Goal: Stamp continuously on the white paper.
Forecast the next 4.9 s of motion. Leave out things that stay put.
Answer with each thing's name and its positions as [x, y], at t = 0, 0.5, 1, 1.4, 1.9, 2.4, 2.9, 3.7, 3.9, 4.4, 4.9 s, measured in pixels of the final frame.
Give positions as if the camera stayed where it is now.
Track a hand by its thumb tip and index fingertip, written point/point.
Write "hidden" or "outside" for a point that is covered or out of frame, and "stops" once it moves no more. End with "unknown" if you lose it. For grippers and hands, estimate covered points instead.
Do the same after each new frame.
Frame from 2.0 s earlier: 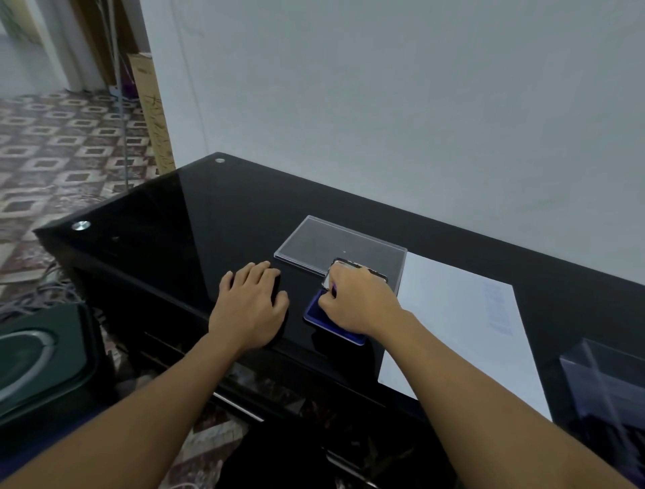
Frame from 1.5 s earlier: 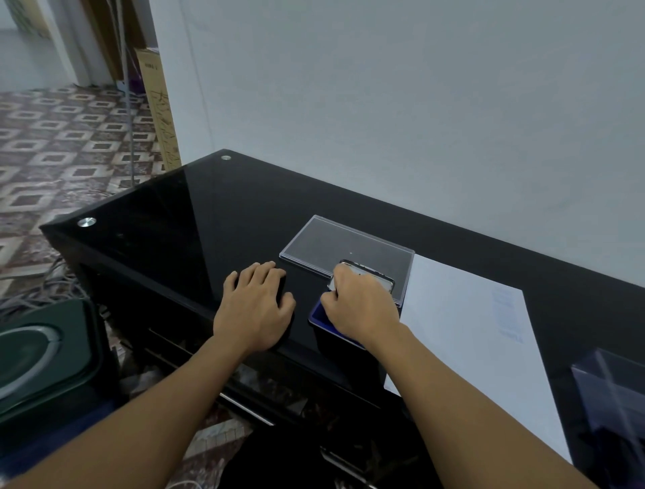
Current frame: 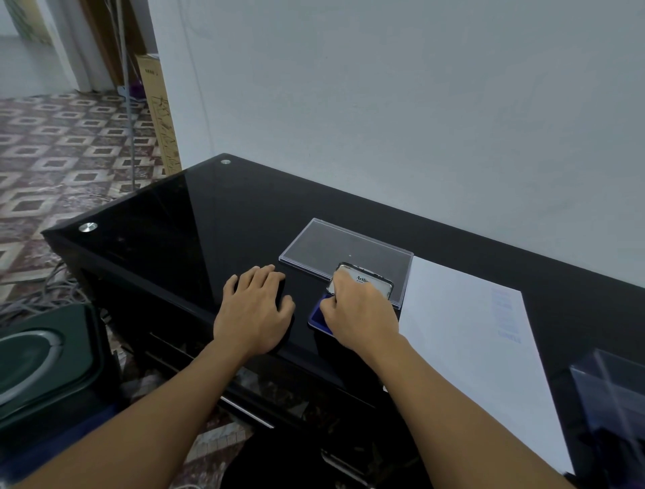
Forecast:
purple-handled rubber stamp: hidden hidden [356, 299] [438, 331] [567, 338] [533, 325] [520, 328] stops
left hand: [288, 293]/[282, 272] [288, 293]/[282, 273] [286, 289]/[280, 269] [352, 300]/[345, 284] [463, 315]/[456, 290] [473, 323]/[461, 307] [467, 325]/[463, 305] stops
right hand: [329, 293]/[337, 292] [328, 295]/[336, 294] [347, 294]/[353, 296] [435, 324]/[447, 332] [561, 335]/[577, 345] [528, 317]/[539, 326] [516, 322]/[527, 329] [515, 328]/[530, 334] [514, 324]/[526, 332] stops

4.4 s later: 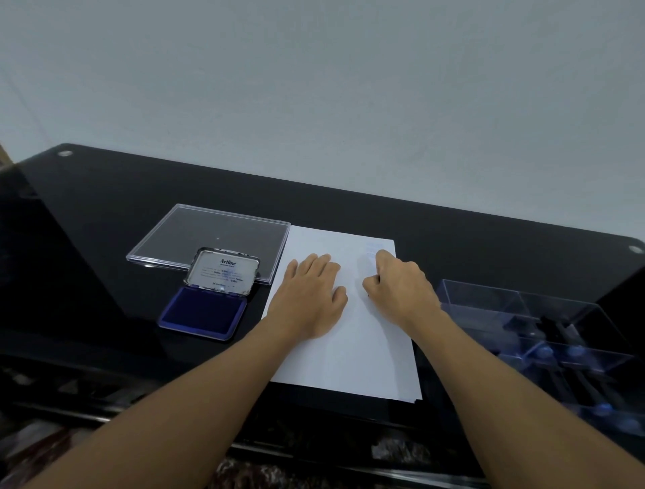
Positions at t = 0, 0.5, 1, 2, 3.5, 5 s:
purple-handled rubber stamp: [379, 279] [379, 277] [378, 279] [406, 246] [263, 287] hidden
left hand: [337, 284]/[336, 264] [338, 284]/[336, 264] [336, 284]/[335, 264] [335, 284]/[335, 264] [137, 285]/[133, 267] [121, 305]/[112, 280]
right hand: [379, 273]/[385, 277] [378, 274]/[384, 277] [380, 274]/[388, 279] [402, 246]/[413, 249] [253, 286]/[268, 288] [167, 301]/[171, 295]

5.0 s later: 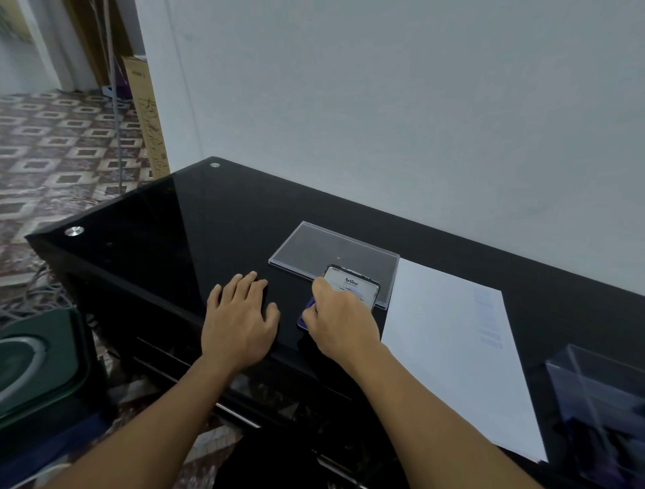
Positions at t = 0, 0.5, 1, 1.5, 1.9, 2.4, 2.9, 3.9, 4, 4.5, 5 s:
purple-handled rubber stamp: hidden hidden hidden [401, 330] [540, 373] [549, 343] [533, 342] [530, 339] [531, 340] hidden hidden
left hand: [271, 301]/[262, 278] [271, 300]/[262, 278] [271, 301]/[262, 277] [310, 294]/[304, 272] [418, 315]/[412, 295] [448, 323]/[446, 307] [452, 326]/[444, 311] [451, 324]/[449, 307] stops
right hand: [311, 306]/[316, 301] [309, 299]/[318, 297] [314, 302]/[319, 300] [378, 310]/[388, 315] [492, 348]/[507, 357] [505, 335]/[518, 340] [495, 332]/[507, 338] [496, 334]/[507, 339] [498, 334]/[508, 340] [491, 332]/[503, 337] [491, 332]/[501, 339]

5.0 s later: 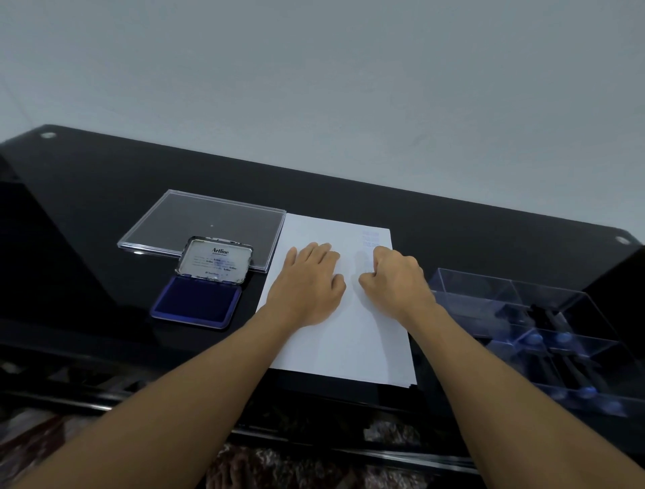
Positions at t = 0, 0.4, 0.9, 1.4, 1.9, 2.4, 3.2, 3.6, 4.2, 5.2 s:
purple-handled rubber stamp: hidden hidden [386, 262] [409, 243] [488, 266] [565, 296] [587, 347] [587, 347] hidden hidden
purple-handled rubber stamp: hidden hidden hidden hidden [493, 369] [493, 369] [493, 369] [492, 371] [509, 342] [275, 279]
left hand: [334, 273]/[334, 255] [334, 274]/[334, 255] [334, 275]/[332, 258] [335, 275]/[333, 260] [338, 275]/[335, 260] [457, 272]/[448, 255] [453, 296]/[458, 264] [452, 296]/[457, 262] [465, 291]/[452, 260] [163, 273]/[157, 235]
right hand: [373, 273]/[380, 277] [376, 275]/[382, 278] [385, 259]/[394, 262] [401, 238]/[410, 243] [450, 251]/[461, 256] [508, 276]/[517, 283] [514, 292]/[517, 299] [491, 354]/[481, 358] [503, 346]/[510, 348] [262, 286]/[274, 284]

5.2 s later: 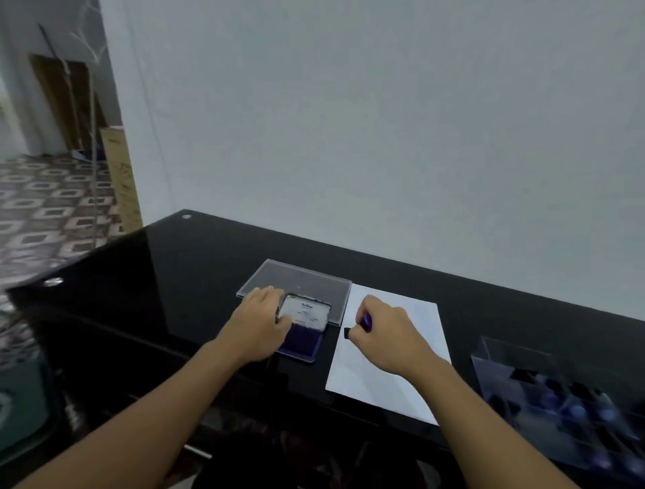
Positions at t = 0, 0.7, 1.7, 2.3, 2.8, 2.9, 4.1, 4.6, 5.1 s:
purple-handled rubber stamp: [362, 324] [289, 310] [283, 316] hidden hidden hidden [410, 329] [440, 330] [436, 342]
left hand: [287, 311]/[282, 287] [248, 323]/[242, 302] [251, 321]/[243, 301] [251, 322]/[243, 302] [250, 322]/[242, 301] [250, 322]/[243, 302] [351, 316]/[345, 309] [383, 329]/[379, 313] [382, 339]/[381, 322]
right hand: [355, 326]/[363, 325] [279, 311]/[289, 311] [276, 313]/[282, 314] [277, 317]/[282, 316] [277, 317]/[281, 316] [278, 318]/[282, 317] [408, 327]/[418, 332] [440, 324]/[448, 333] [432, 338]/[441, 344]

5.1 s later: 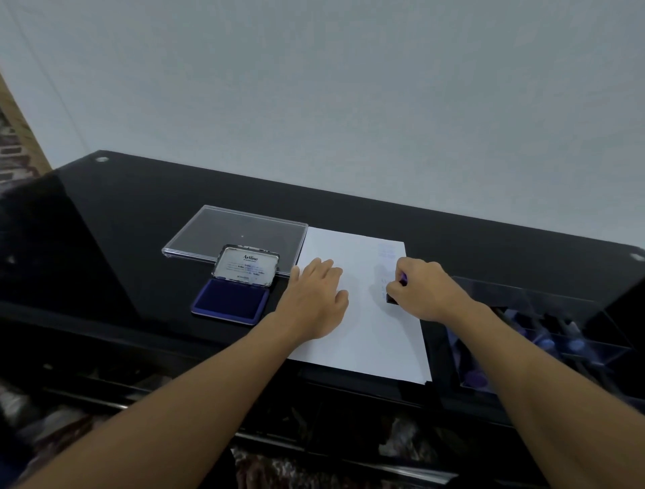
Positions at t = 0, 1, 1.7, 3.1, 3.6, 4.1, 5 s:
purple-handled rubber stamp: [399, 285] [393, 289] [393, 293] [417, 260] [446, 252] [341, 250] [230, 279]
left hand: [338, 289]/[337, 269] [341, 293]/[339, 272] [340, 292]/[339, 273] [340, 293]/[338, 273] [340, 277]/[337, 254] [239, 262]/[241, 249] [174, 287]/[170, 265]
right hand: [395, 283]/[404, 288] [392, 287]/[401, 290] [395, 287]/[401, 293] [414, 259]/[423, 264] [437, 250]/[447, 257] [334, 245]/[346, 252] [221, 282]/[230, 283]

